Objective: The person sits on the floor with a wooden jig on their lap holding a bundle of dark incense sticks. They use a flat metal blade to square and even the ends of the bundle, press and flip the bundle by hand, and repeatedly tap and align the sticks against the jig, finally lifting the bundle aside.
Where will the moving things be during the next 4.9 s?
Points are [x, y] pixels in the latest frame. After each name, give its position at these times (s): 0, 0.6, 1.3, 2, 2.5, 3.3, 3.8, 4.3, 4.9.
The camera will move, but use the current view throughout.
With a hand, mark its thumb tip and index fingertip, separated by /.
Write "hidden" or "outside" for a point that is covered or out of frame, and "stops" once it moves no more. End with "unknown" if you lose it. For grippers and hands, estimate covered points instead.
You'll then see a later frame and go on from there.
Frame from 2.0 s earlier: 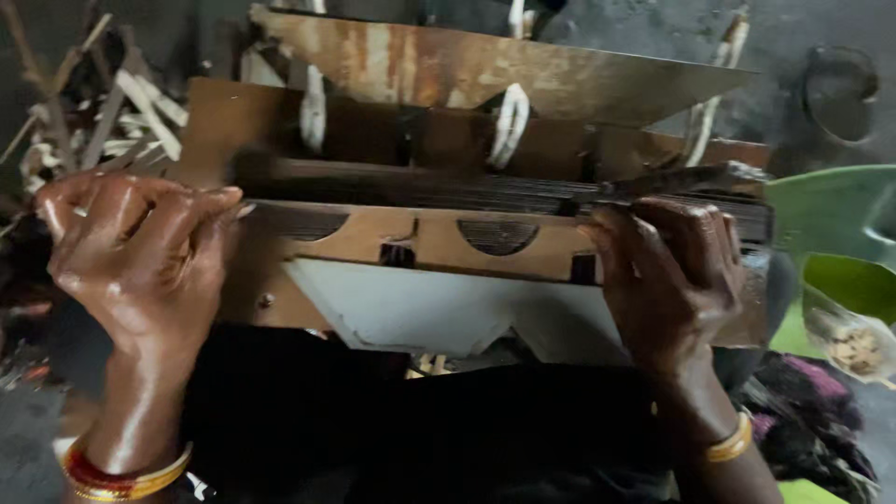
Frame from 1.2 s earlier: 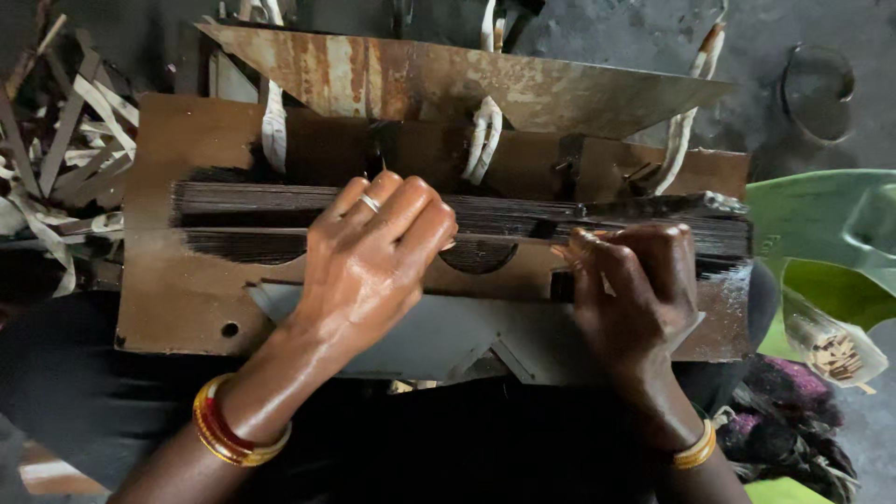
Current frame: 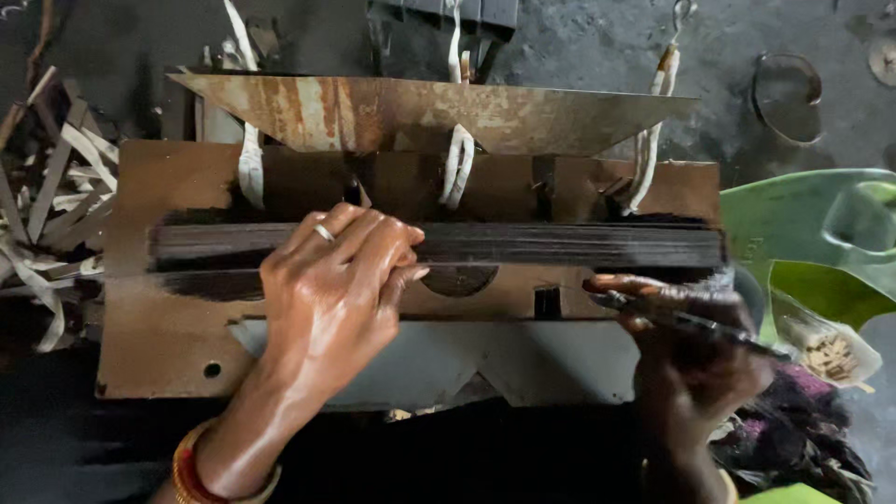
knife with dark taped handle: [675, 321] [558, 367] [802, 268] [615, 227] stops
thin grey notched metal sheet: [431, 266] [434, 271] [435, 263] [403, 248] [404, 250] [419, 261] [421, 264] hidden hidden
left hand: [418, 261]/[405, 253] [412, 269]/[399, 261] [409, 258]/[412, 246] [371, 264]/[382, 154] [375, 267]/[386, 159] [404, 268]/[412, 159] [392, 278]/[416, 175] [465, 349]/[465, 275] [446, 391]/[446, 314]
right hand: [635, 324]/[659, 310] [556, 385]/[555, 354] [821, 345]/[867, 297] [572, 259]/[586, 180] [576, 253]/[563, 209] [597, 264]/[577, 217] [598, 260]/[580, 231] [561, 317]/[586, 253] [512, 378]/[538, 319]

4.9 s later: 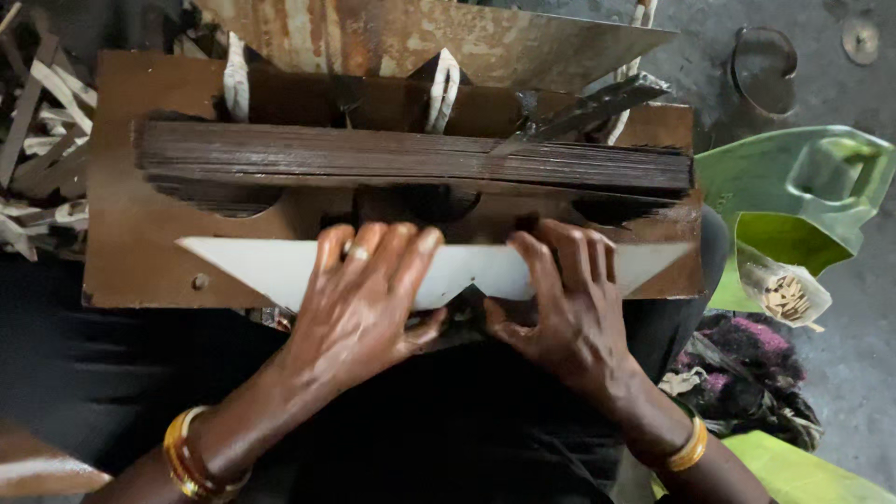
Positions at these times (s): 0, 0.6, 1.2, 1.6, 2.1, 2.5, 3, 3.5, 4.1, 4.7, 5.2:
thin grey notched metal sheet: [465, 265] [438, 268] [485, 221] [491, 215] [495, 199] [470, 188] [442, 184] [438, 183] [428, 182] [446, 186] [449, 183]
left hand: [429, 312]/[430, 234] [358, 301]/[383, 279] [449, 236]/[459, 222] [455, 231]/[459, 215] [473, 198]/[486, 181] [446, 188]/[436, 175] [408, 166]/[404, 166] [418, 165]/[407, 164] [409, 178]/[403, 115] [413, 149]/[411, 156] [415, 147]/[411, 161]
right hand: [491, 300]/[517, 240] [678, 265]/[659, 244] [744, 201]/[731, 191] [738, 201]/[733, 185] [742, 201]/[731, 182] [723, 201]/[696, 171] [721, 216]/[694, 189] [716, 212]/[685, 181] [619, 211]/[618, 133] [586, 190]/[588, 143] [593, 186]/[583, 138]

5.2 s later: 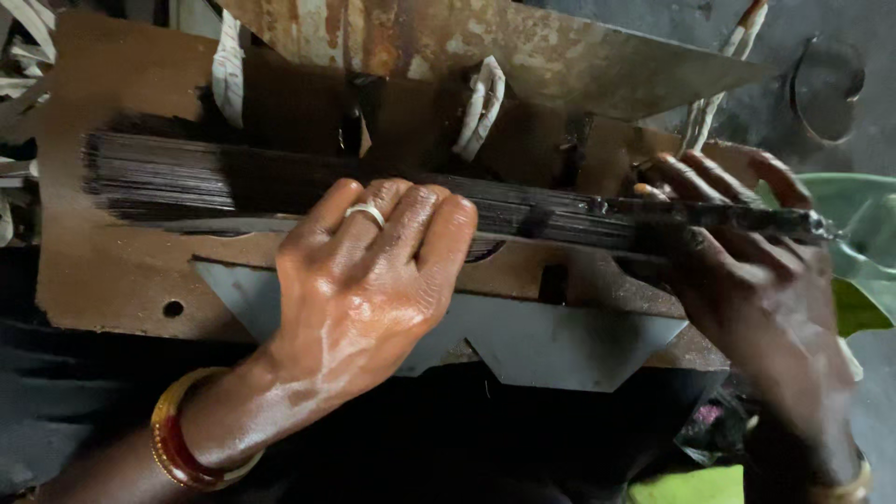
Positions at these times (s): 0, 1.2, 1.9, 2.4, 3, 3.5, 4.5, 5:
knife with dark taped handle: [707, 216] [601, 354] [693, 214] [670, 216] stops
thin grey notched metal sheet: [476, 238] [422, 223] [463, 228] [466, 217] [453, 220] [448, 223] [444, 221] hidden
left hand: [441, 201]/[434, 223] [442, 200]/[440, 200] [437, 194]/[457, 170] [444, 222]/[449, 123] [416, 215]/[420, 125] [407, 210]/[418, 128] [415, 230]/[440, 128] [445, 359]/[436, 269]
right hand: [642, 246]/[641, 192] [608, 307]/[614, 286] [638, 229]/[648, 176] [672, 243]/[654, 204] [619, 240]/[609, 167] [605, 231]/[589, 172] [585, 243]/[595, 177] [504, 351]/[540, 256]

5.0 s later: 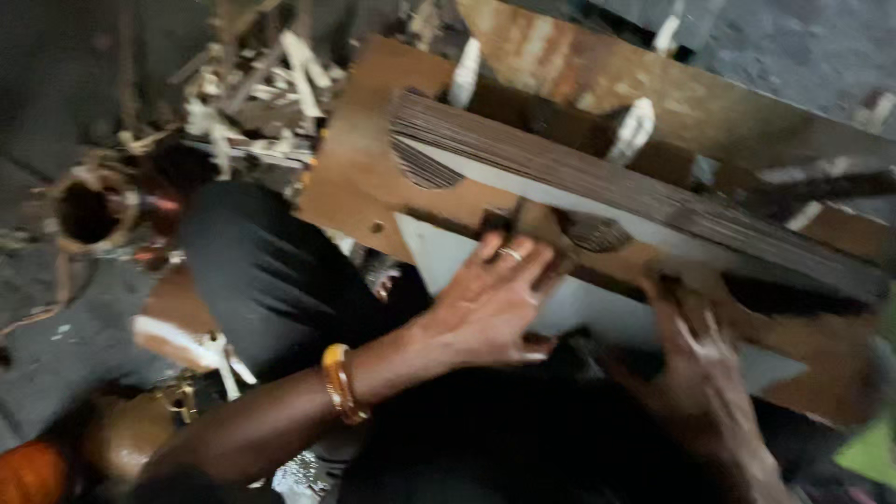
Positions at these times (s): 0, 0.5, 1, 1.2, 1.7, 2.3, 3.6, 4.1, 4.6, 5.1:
thin grey notched metal sheet: [581, 304] [587, 303] [598, 312] [595, 304] [587, 268] [619, 222] [685, 278] [703, 279] [618, 289] [644, 243]
left hand: [548, 348]/[559, 265] [546, 350]/[568, 250] [553, 330]/[573, 272] [536, 313]/[574, 295] [345, 163]/[363, 136] [376, 122]/[380, 122] [484, 229]/[487, 162] [491, 252]/[508, 187] [423, 175]/[389, 156] [402, 141]/[380, 127]
right hand: [601, 358]/[652, 278] [602, 356]/[649, 284] [614, 360]/[660, 304] [641, 342]/[666, 309] [652, 318]/[663, 297] [669, 287]/[686, 278] [708, 328]/[730, 314] [728, 353]/[733, 335] [660, 309]/[689, 303] [664, 278]/[696, 276]

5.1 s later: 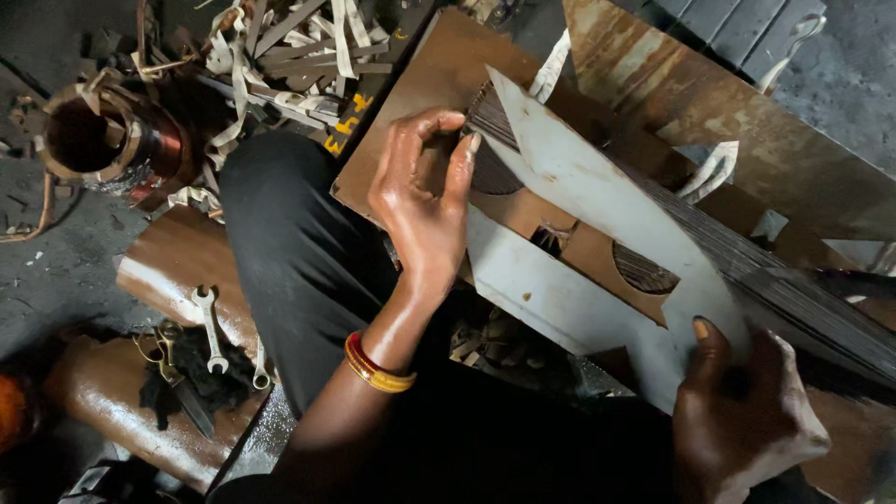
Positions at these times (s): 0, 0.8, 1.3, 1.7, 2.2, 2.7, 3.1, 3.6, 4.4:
knife with dark taped handle: [854, 284] [854, 284] [854, 284] [854, 284] [854, 284] [854, 284] [895, 303] [802, 445] [774, 414]
thin grey notched metal sheet: [703, 294] [693, 285] [669, 268] [673, 267] [681, 264] [666, 261] stops
left hand: [472, 138]/[452, 118] [484, 159]/[455, 130] [481, 160]/[450, 137] [475, 148]/[442, 112] [511, 171]/[482, 139] [666, 256]/[681, 227] [661, 252]/[656, 237] [663, 258]/[659, 242] [645, 246]/[654, 236]
right hand: [710, 331]/[745, 336] [699, 329]/[730, 332] [678, 302]/[709, 295] [703, 295]/[736, 280] [750, 307]/[774, 305] [731, 300]/[772, 305] [831, 309]/[848, 300] [809, 463]/[800, 432] [766, 396]/[765, 389]

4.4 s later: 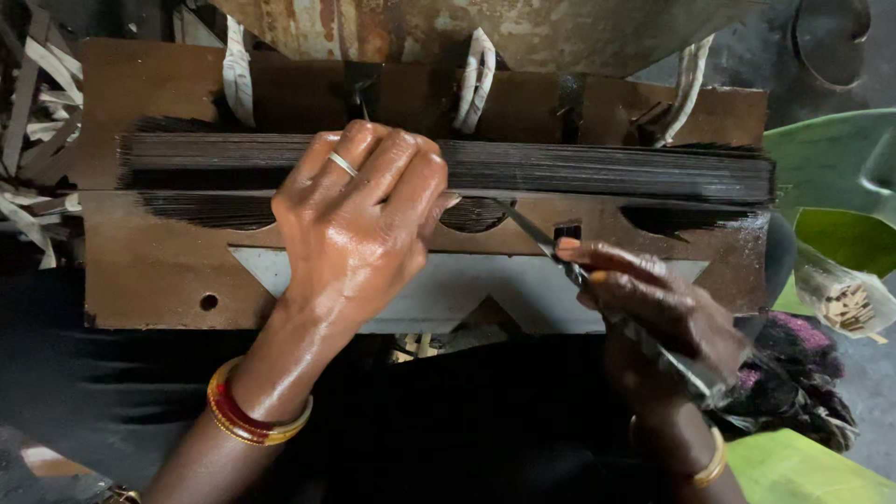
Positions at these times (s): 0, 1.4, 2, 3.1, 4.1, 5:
knife with dark taped handle: [609, 301] [647, 138] stops
thin grey notched metal sheet: [462, 195] [449, 187] [440, 188] [451, 199] hidden hidden
thin grey notched metal sheet: [484, 276] [484, 276] [484, 276] [484, 276] [459, 313] [488, 267]
left hand: [434, 188]/[424, 179] [368, 198]/[397, 65] [392, 199]/[418, 66] [391, 195]/[404, 64] [427, 336]/[425, 275] [449, 265]/[494, 246]
right hand: [609, 277]/[606, 270] [569, 192]/[559, 118] [581, 198]/[569, 149] [592, 191]/[569, 165] [517, 337]/[551, 285] [837, 235]/[814, 214]

